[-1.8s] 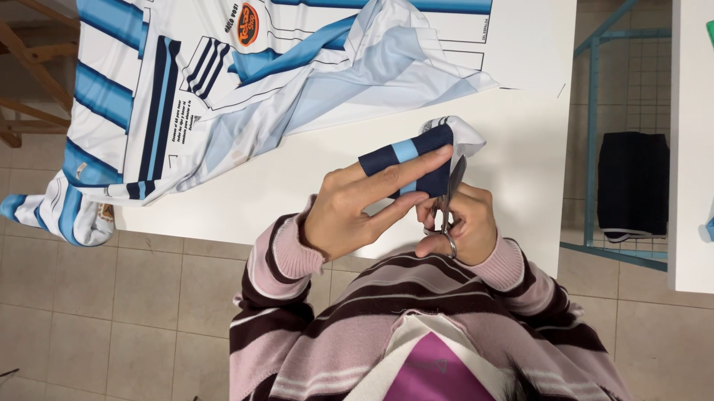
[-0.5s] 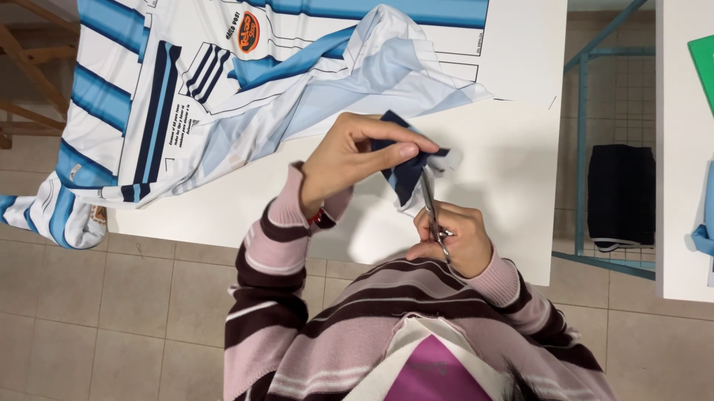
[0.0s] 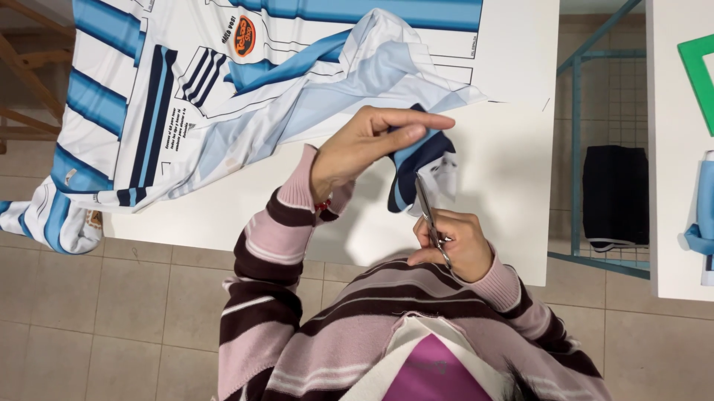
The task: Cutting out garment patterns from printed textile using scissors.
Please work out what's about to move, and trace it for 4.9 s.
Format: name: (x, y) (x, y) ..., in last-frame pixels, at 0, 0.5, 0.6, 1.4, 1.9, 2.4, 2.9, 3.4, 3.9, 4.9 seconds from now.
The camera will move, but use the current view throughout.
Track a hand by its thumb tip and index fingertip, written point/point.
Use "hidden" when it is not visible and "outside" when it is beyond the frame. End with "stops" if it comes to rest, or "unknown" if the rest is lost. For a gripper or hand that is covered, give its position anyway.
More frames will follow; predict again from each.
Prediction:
metal scissors: (432, 224) (439, 222) (451, 222) (432, 155) (414, 129) (454, 176) (451, 177) (471, 223) (463, 212) (466, 218)
navy fabric strip with light blue stripe: (415, 158) (402, 156) (392, 140) (365, 190) (336, 103) (377, 114) (401, 120) (410, 141) stops
white fabric scrap with QR code: (440, 180) (449, 170) (441, 150) (409, 217) (285, 130) (356, 132) (372, 132) (385, 141) (425, 174) (429, 179)
left hand: (421, 132)/(448, 134) (414, 141)/(436, 128) (395, 139)/(424, 117) (322, 202)/(339, 183) (215, 82)/(219, 81) (354, 91)/(351, 70) (376, 163)/(365, 142) (420, 208)/(423, 196) (426, 215)/(427, 200) (428, 216)/(429, 200)
right hand: (406, 262)/(429, 242) (423, 263)/(433, 233) (440, 255)/(447, 229) (419, 200)/(432, 174) (386, 164)/(402, 145) (435, 185)/(442, 181) (441, 188)/(448, 176) (470, 239)/(470, 234) (458, 230)/(462, 231) (460, 236)/(469, 237)

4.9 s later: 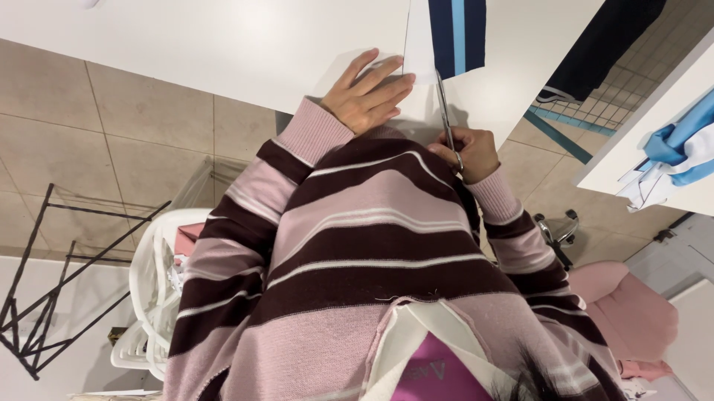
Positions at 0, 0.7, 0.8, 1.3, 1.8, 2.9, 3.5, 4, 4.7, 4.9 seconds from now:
metal scissors: (446, 119) (446, 111) (446, 110) (448, 104) (448, 102) (453, 86) (454, 79) (457, 75) (459, 67) (460, 61)
white fabric scrap with QR code: (418, 47) (420, 43) (421, 42) (423, 42) (423, 42) (428, 40) (431, 38) (434, 35) stops
left hand: (396, 111)/(406, 87) (403, 117)/(420, 86) (406, 119)/(424, 82) (407, 120)/(427, 88) (407, 120)/(428, 88) (410, 121)/(426, 98) (411, 123)/(427, 102) (412, 124)/(431, 100) (414, 120)/(432, 100) (415, 119)/(437, 100)
right hand: (430, 146)/(439, 146) (427, 139)/(437, 140) (427, 139)/(437, 140) (428, 133)/(435, 136) (429, 131)/(438, 137) (431, 117)/(441, 122) (432, 111)/(444, 119) (434, 108)/(448, 118) (436, 96)/(448, 109) (436, 90)/(450, 105)

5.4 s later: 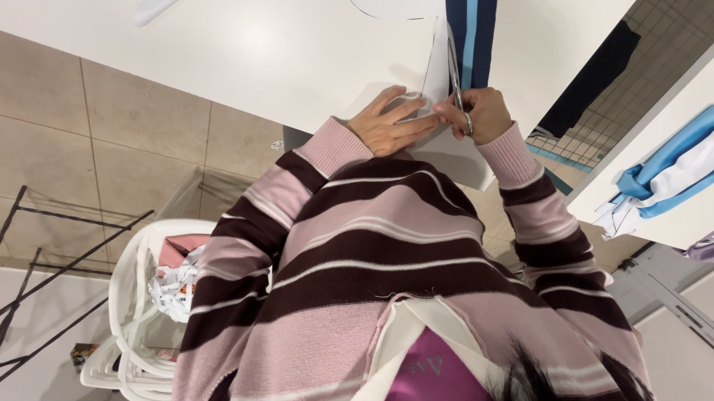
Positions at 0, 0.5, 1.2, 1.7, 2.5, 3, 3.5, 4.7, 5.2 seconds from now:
metal scissors: (456, 80) (456, 75) (464, 85) (435, 129) (425, 145) (420, 129) (426, 131) (424, 114) (424, 115)
navy fabric strip with light blue stripe: (472, 31) (472, 31) (472, 31) (406, 16) (405, 43) stops
white fabric scrap with QR code: (436, 56) (434, 53) outside outside (341, 42) (344, 49) (347, 48) (357, 51) (356, 50)
left hand: (415, 140)/(435, 124) (415, 141)/(435, 124) (407, 127)/(414, 94) (329, 92)/(315, 43) (369, 126)/(383, 93) (370, 127)/(387, 98) (373, 129)/(388, 97) stops
right hand: (434, 107)/(446, 121) (434, 103)/(446, 115) (443, 118)/(451, 114) (419, 155)/(441, 120) (416, 171)/(422, 158) (405, 151)/(414, 150) (406, 157)/(422, 156) (406, 145)/(420, 146) (407, 146)/(423, 149)

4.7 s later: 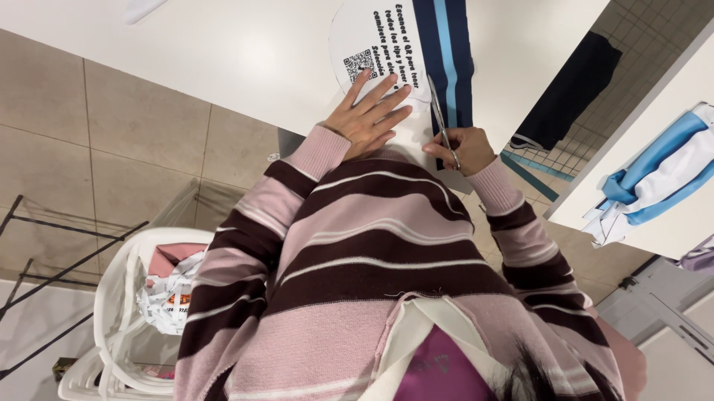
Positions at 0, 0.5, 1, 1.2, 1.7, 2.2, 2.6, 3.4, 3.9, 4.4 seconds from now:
metal scissors: (441, 121) (441, 122) (440, 117) (442, 117) (441, 109) (439, 101) (441, 101) (444, 91) (445, 84) (446, 79)
white fabric scrap with QR code: (380, 58) (380, 57) (383, 57) (384, 57) (386, 59) (387, 59) (388, 60) (395, 59) stops
right hand: (423, 149)/(433, 152) (423, 150)/(436, 155) (420, 143)/(432, 147) (422, 143)/(435, 148) (421, 137)/(434, 142) (420, 129)/(432, 134) (422, 129)/(434, 136) (425, 118)/(434, 126) (425, 112)/(436, 120) (426, 104)/(436, 115)

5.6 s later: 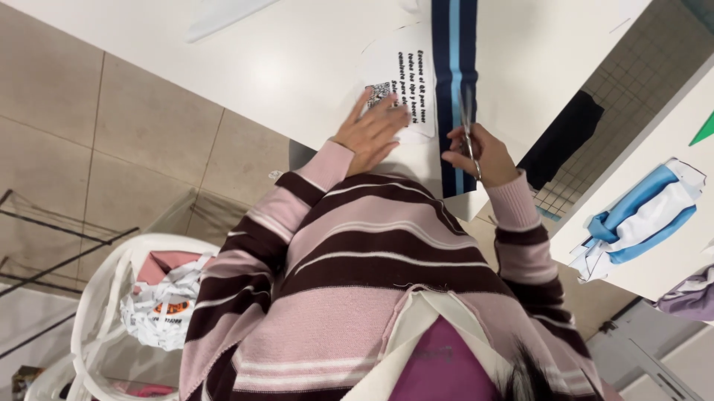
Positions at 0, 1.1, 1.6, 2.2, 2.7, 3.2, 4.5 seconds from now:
metal scissors: (467, 134) (427, 161) (420, 129) (420, 132) (421, 121) (422, 112) (428, 101)
navy fabric strip with light blue stripe: (455, 72) (437, 93) stops
white fabric scrap with QR code: (402, 94) (398, 98) (389, 105) (385, 109) stops
left hand: (398, 144)/(410, 117) (372, 125)/(370, 121) (380, 147)/(382, 134) (380, 148)/(383, 132) (380, 150)/(383, 133) (380, 150)/(384, 134) (387, 157)/(391, 137)
right hand: (443, 157)/(451, 145) (422, 180)/(421, 178) (406, 146)/(408, 148) (400, 147)/(407, 153) (401, 137)/(407, 147) (402, 129)/(408, 138) (408, 119)/(417, 134)

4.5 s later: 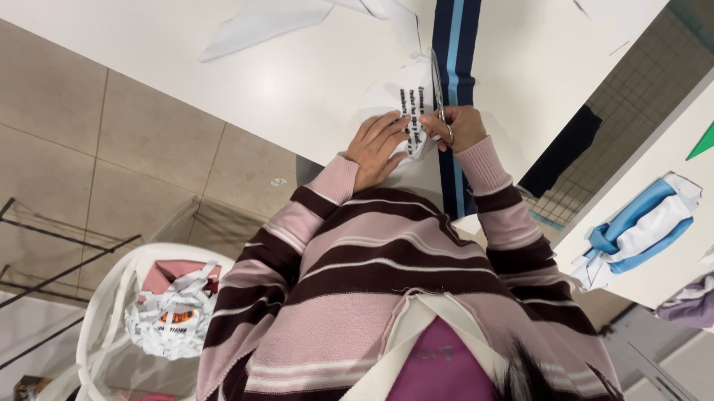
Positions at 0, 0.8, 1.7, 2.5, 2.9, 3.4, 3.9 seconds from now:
metal scissors: (441, 100) (390, 154) (330, 196) (405, 157) (420, 142) (442, 125) (424, 111)
navy fabric strip with light blue stripe: (455, 84) (455, 84) (455, 84) (400, 40) (373, 10) outside outside
white fabric scrap with QR code: (404, 106) (226, 205) outside (95, 339) (95, 339) hidden hidden
left hand: (402, 156)/(406, 135) (236, 187)/(236, 183) outside (261, 147)/(255, 129) (356, 30)/outside outside outside
right hand: (421, 118)/(430, 133) (376, 170)/(383, 173) (318, 215)/(322, 205) (403, 167)/(416, 141) (404, 150)/(420, 137) (424, 119)/(441, 115) (407, 102)/(426, 100)

